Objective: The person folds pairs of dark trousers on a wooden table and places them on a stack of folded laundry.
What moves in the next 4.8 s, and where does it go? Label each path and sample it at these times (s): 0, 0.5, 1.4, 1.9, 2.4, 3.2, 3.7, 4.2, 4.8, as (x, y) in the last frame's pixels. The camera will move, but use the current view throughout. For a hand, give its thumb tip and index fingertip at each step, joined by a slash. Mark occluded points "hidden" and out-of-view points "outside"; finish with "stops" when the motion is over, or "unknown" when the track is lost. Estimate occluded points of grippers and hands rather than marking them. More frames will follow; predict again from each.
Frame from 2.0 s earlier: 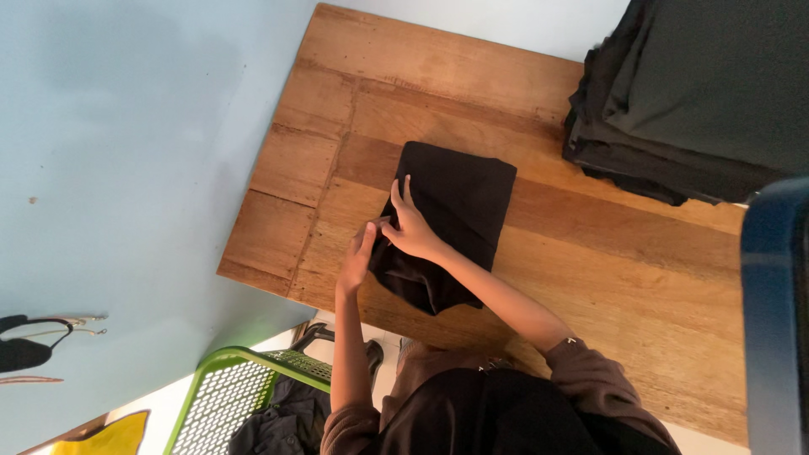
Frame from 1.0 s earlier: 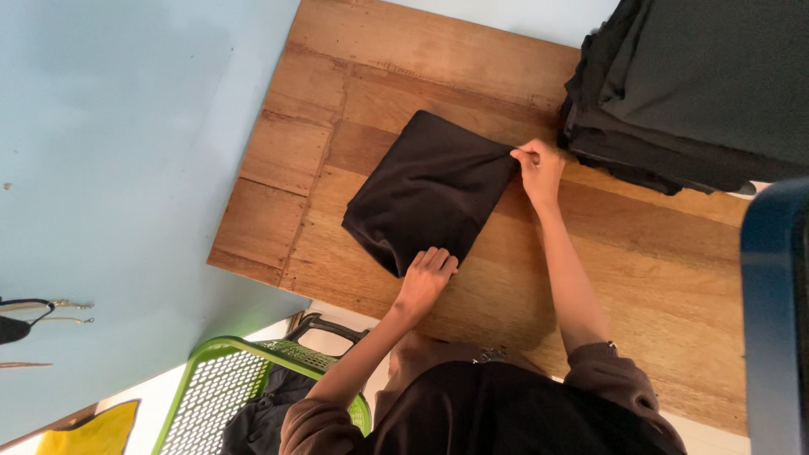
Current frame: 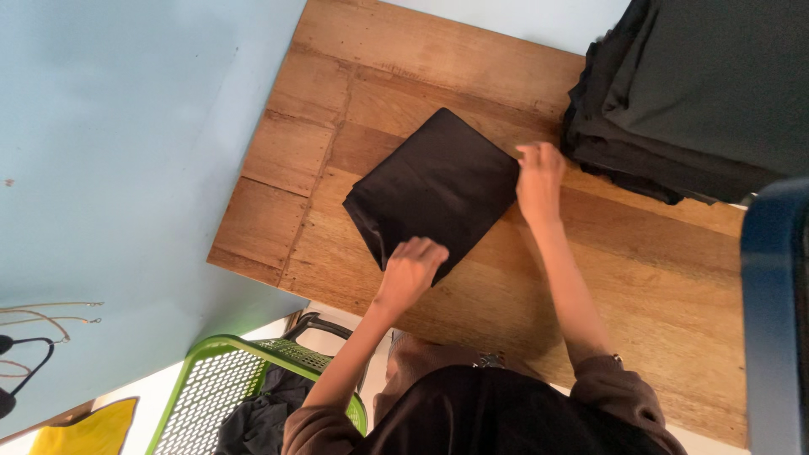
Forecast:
black folded trousers: (434, 193) (435, 182) (476, 225) (713, 23) outside outside outside hidden hidden
navy blue trousers: (263, 415) (263, 415) (263, 415) (263, 415) (263, 415) (263, 415) (263, 415) (263, 415) (286, 391)
left hand: (437, 253)/(438, 248) (408, 195)/(381, 168) (436, 222)/(402, 185) outside outside outside (538, 112)/(523, 61) (336, 321)/(313, 297) (305, 424)/(297, 417)
right hand: (517, 162)/(513, 146) (440, 124)/(444, 94) (513, 216)/(537, 187) outside outside outside (743, 77)/(797, 15) (362, 278)/(337, 256) (293, 400)/(286, 394)

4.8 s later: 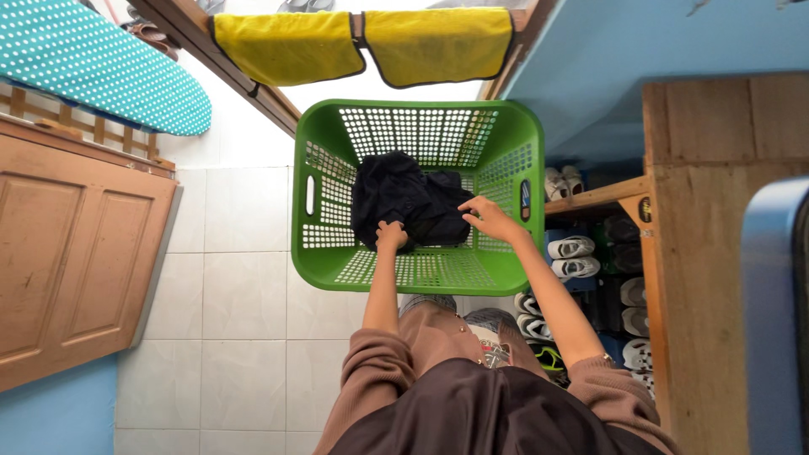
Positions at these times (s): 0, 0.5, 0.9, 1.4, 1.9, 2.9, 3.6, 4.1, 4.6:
navy blue trousers: (407, 202) (407, 207) (409, 193) (402, 154) (444, 180) (440, 186) (468, 175) (718, 225) (776, 286)
left hand: (407, 232)/(404, 221) (401, 225)/(383, 212) (358, 147)/(358, 136) (278, 126)/(290, 109) (349, 159)/(363, 162) (334, 184)/(341, 180) (535, 149)/(545, 118) unknown
right hand: (463, 217)/(460, 208) (444, 224)/(442, 219) (433, 205)/(441, 169) (524, 141)/(505, 112) (578, 174)/(574, 162) (576, 145)/(562, 146) (546, 172)/(581, 120) (577, 195)/(596, 173) outside

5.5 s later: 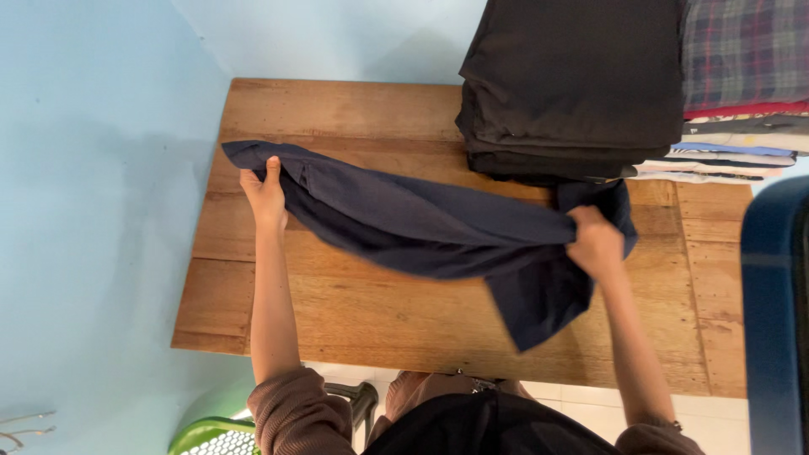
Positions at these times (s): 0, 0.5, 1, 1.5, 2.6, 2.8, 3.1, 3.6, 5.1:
navy blue trousers: (442, 230) (440, 233) (445, 234) (442, 285) (446, 279) (440, 279) (436, 289) (431, 286) (439, 269)
left hand: (275, 157)/(268, 150) (275, 233)/(278, 222) (288, 224)/(280, 212) (270, 281)/(254, 270) (299, 228)/(286, 206) (273, 244)/(261, 220) (285, 226)/(282, 203) (438, 224)/(443, 196) (476, 269)/(486, 264)
right hand: (573, 238)/(571, 215) (585, 282)/(589, 268) (590, 265)/(594, 256) (587, 308)/(592, 296) (577, 272)/(561, 238) (570, 293)/(555, 270) (552, 248)/(554, 226) (525, 253)/(532, 226) (711, 249)/(710, 229)

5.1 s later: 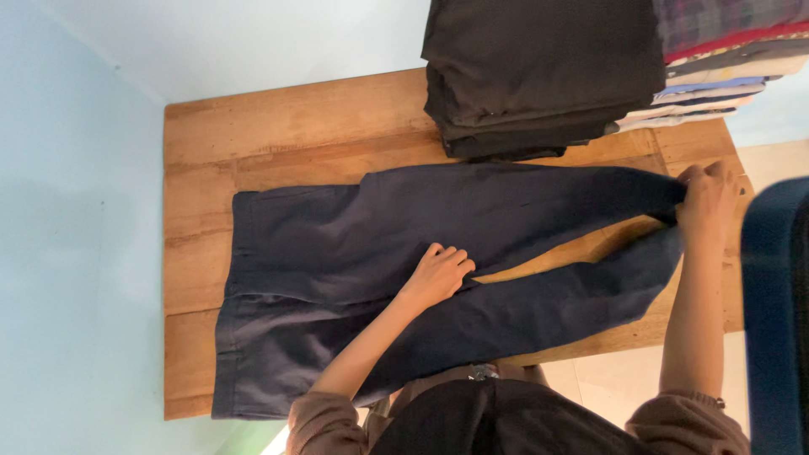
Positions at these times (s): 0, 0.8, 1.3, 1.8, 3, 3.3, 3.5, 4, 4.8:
left hand: (462, 276)/(471, 268) (512, 250)/(525, 228) (551, 259)/(563, 240) (548, 240)/(556, 231) (275, 220)/(239, 226) (239, 210)/(209, 214) (308, 213)/(276, 195) (338, 219)/(326, 193) (398, 378)/(398, 318)
right hand: (689, 204)/(685, 185) (701, 170)/(720, 146) (682, 178)/(695, 168) (677, 167)/(700, 150) (418, 253)/(407, 223) (424, 242)/(418, 212) (414, 237)/(411, 204) (557, 208)/(568, 180) (445, 369)/(426, 331)

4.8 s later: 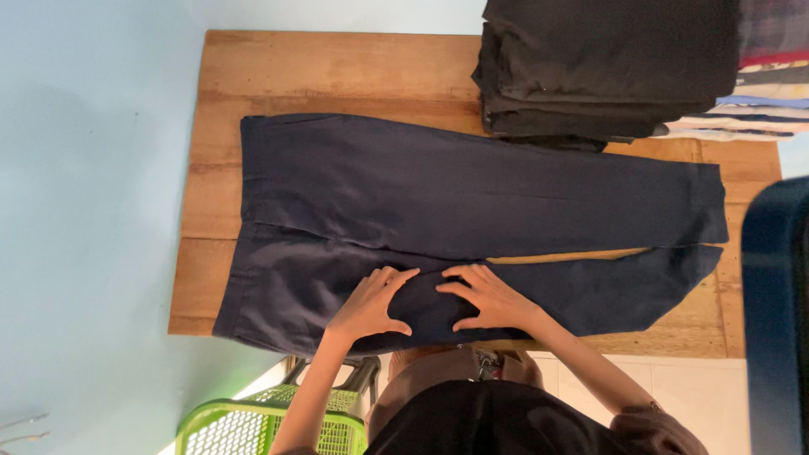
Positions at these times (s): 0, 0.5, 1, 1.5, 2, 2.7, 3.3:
navy blue trousers: (455, 238) (446, 239) (445, 239) (445, 233) (463, 212) (460, 200) (457, 181)
left hand: (407, 329)/(416, 271) (382, 323)/(381, 295) (374, 353)/(381, 312) (295, 321)/(303, 310) (239, 259)/(267, 237) (281, 158)/(275, 144) (279, 113)/(274, 106)
right hand: (455, 328)/(442, 288) (457, 291)/(459, 279) (459, 312)/(451, 303) (478, 298)/(462, 287) (639, 266)/(621, 252) (613, 203)/(615, 179) (607, 156)/(615, 132)

